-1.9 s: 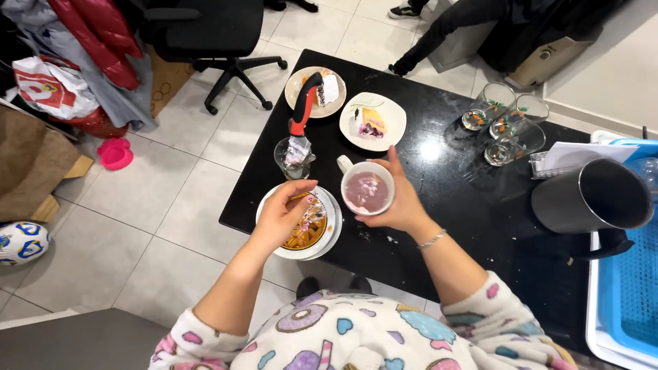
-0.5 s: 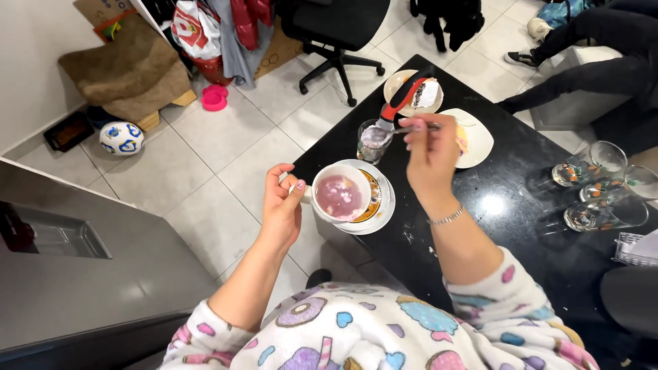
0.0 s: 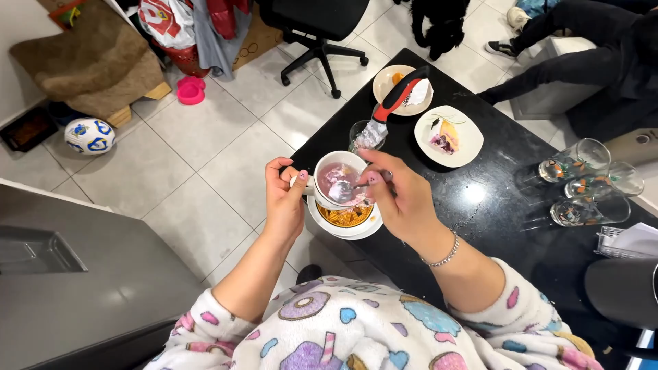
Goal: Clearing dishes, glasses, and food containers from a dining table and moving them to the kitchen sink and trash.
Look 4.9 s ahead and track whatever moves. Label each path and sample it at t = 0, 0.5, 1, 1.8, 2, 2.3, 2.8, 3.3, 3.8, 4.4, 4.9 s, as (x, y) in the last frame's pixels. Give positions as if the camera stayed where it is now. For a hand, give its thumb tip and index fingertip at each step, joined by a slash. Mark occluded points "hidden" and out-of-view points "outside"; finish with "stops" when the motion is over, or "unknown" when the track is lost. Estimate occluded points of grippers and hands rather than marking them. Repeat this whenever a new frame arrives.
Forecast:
metal spoon: (360, 185) (362, 189) (359, 186) (350, 179) (350, 191) (357, 190) (349, 178) (351, 182) (380, 163) (378, 144) (378, 144)
right hand: (374, 175)/(369, 151) (378, 180)/(365, 161) (380, 169)/(367, 150) (369, 168)/(361, 141) (366, 179)/(355, 155) (375, 185)/(362, 158) (371, 180)/(362, 151) (364, 184)/(364, 172) (413, 148)/(413, 145) (405, 122)/(403, 117) (388, 95)/(397, 88)

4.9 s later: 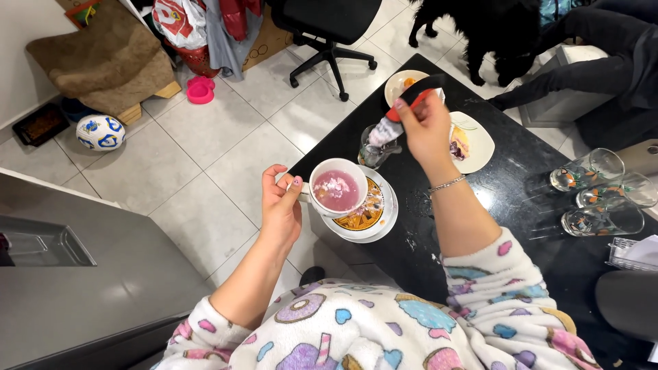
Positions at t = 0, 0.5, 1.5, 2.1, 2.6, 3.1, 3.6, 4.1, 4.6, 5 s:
cake server with red and black handle: (399, 113) (413, 124) (348, 183) (372, 186) (392, 182) (412, 178) (424, 175) (405, 164) (408, 160) (393, 169)
right hand: (397, 103)/(406, 96) (438, 102)/(443, 91) (361, 188)/(356, 164) (383, 174)/(395, 168) (411, 163)/(425, 158) (441, 155)/(457, 152) (461, 151)/(476, 153) (434, 131)/(445, 136) (442, 118)/(450, 109) (436, 131)/(432, 140)

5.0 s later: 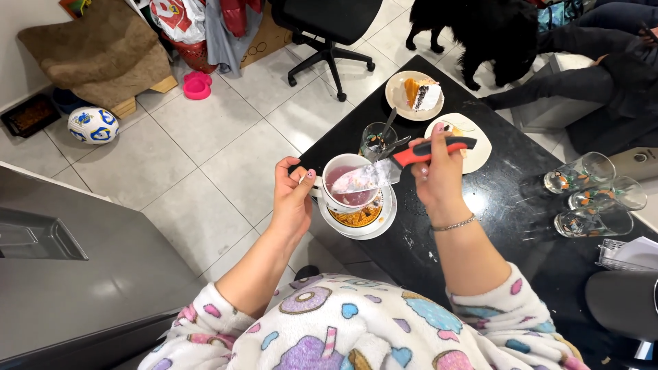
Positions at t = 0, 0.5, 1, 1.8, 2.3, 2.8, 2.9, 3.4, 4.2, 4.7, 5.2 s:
white mug with handle: (350, 183) (343, 182) (343, 181) (350, 180) (345, 179) (343, 181) (343, 182) (358, 184) (377, 187) (381, 193) (381, 195)
cake server with red and black handle: (405, 158) (433, 154) (456, 145) (398, 181) (411, 185) (436, 192) (440, 193) (426, 192) (425, 196) (427, 204) (433, 209)
left hand: (312, 173)/(298, 160) (304, 174)/(290, 162) (305, 173)/(291, 161) (312, 168)/(299, 156) (306, 170)/(291, 157) (305, 171)/(290, 159) (306, 172)/(292, 160) (322, 173)/(309, 160) (343, 168)/(333, 154) (348, 172)/(338, 158) (348, 173)/(338, 159)
right hand: (444, 126)/(438, 135) (469, 123)/(462, 134) (517, 121)/(496, 132) (430, 195)/(434, 188) (444, 198)/(446, 190) (474, 204)/(474, 196) (478, 206)/(478, 199) (460, 206)/(461, 199) (454, 214)/(459, 211) (457, 224)/(461, 221) (463, 228)/(468, 225)

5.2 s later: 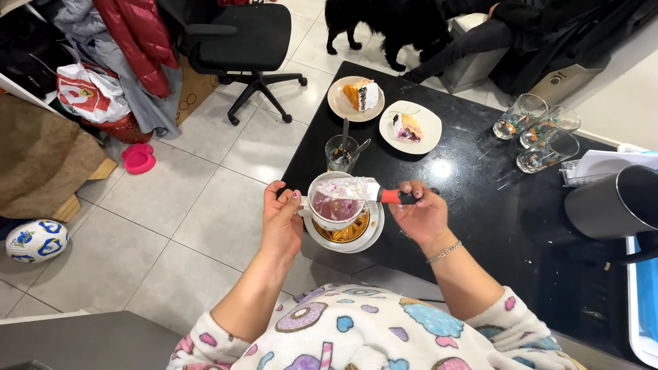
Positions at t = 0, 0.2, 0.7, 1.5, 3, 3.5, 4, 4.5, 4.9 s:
white mug with handle: (335, 201) (333, 201) (329, 199) (315, 193) (315, 189) (303, 194) (269, 219) (224, 292) (234, 260)
cake server with red and black handle: (387, 195) (392, 196) (412, 196) (436, 167) (350, 136) (315, 141) (315, 141) (315, 141) (327, 110)
left hand: (297, 194)/(283, 183) (295, 194)/(281, 184) (291, 193)/(278, 183) (278, 191)/(263, 182) (277, 187)/(264, 180) (264, 197)/(251, 191) (228, 237)/(213, 236) (187, 333)/(169, 339) (195, 293)/(178, 295)
right hand: (419, 202)/(422, 197) (428, 202)/(429, 196) (452, 200)/(451, 195) (482, 170)/(476, 164) (350, 149)/(350, 130) (352, 174)/(349, 128) (324, 194)/(314, 198) (266, 199)/(263, 197) (315, 106)/(355, 88)

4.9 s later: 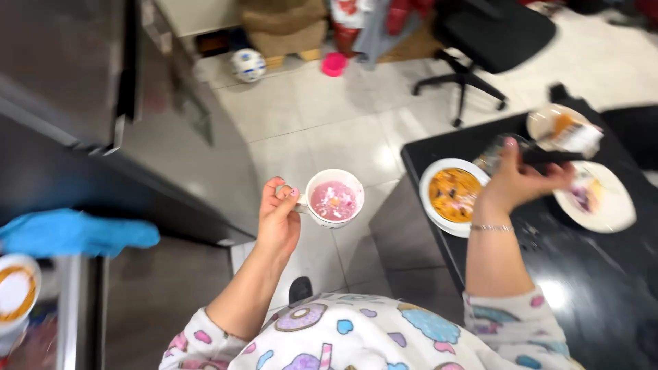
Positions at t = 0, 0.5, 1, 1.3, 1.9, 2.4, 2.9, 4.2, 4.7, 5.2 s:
white mug with handle: (334, 197) (374, 189) (374, 191) (373, 189) (369, 191) (368, 190) (367, 192) (384, 177) (384, 163) (377, 164)
cake server with red and black handle: (524, 156) (559, 170) (450, 190) (425, 183) (400, 166) (391, 161) (387, 163) (485, 176) (488, 141) (461, 141)
left hand: (294, 192)/(284, 183) (340, 172)/(333, 160) (344, 171)/(337, 160) (343, 172)/(336, 161) (339, 173)/(331, 163) (338, 174)/(329, 164) (337, 174)/(328, 164) (353, 158)/(344, 149) (352, 146)/(343, 137) (344, 146)/(335, 138)
right hand: (511, 144)/(571, 161) (574, 192)/(617, 190) (493, 190)/(531, 179) (454, 190)/(496, 180) (423, 172)/(444, 143) (410, 172)/(426, 137) (402, 169)/(417, 144) (538, 181)/(549, 171) (518, 140)/(541, 134) (491, 155)/(548, 145)

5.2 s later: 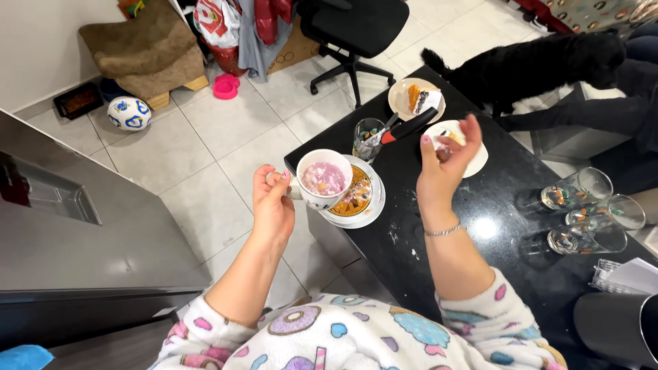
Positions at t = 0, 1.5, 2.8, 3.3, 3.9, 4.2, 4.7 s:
white mug with handle: (323, 179) outside outside outside outside outside outside
left hand: (285, 173)/(273, 167) outside outside outside outside outside outside
right hand: (421, 140)/(463, 119) (174, 364)/(138, 356) outside outside outside outside outside

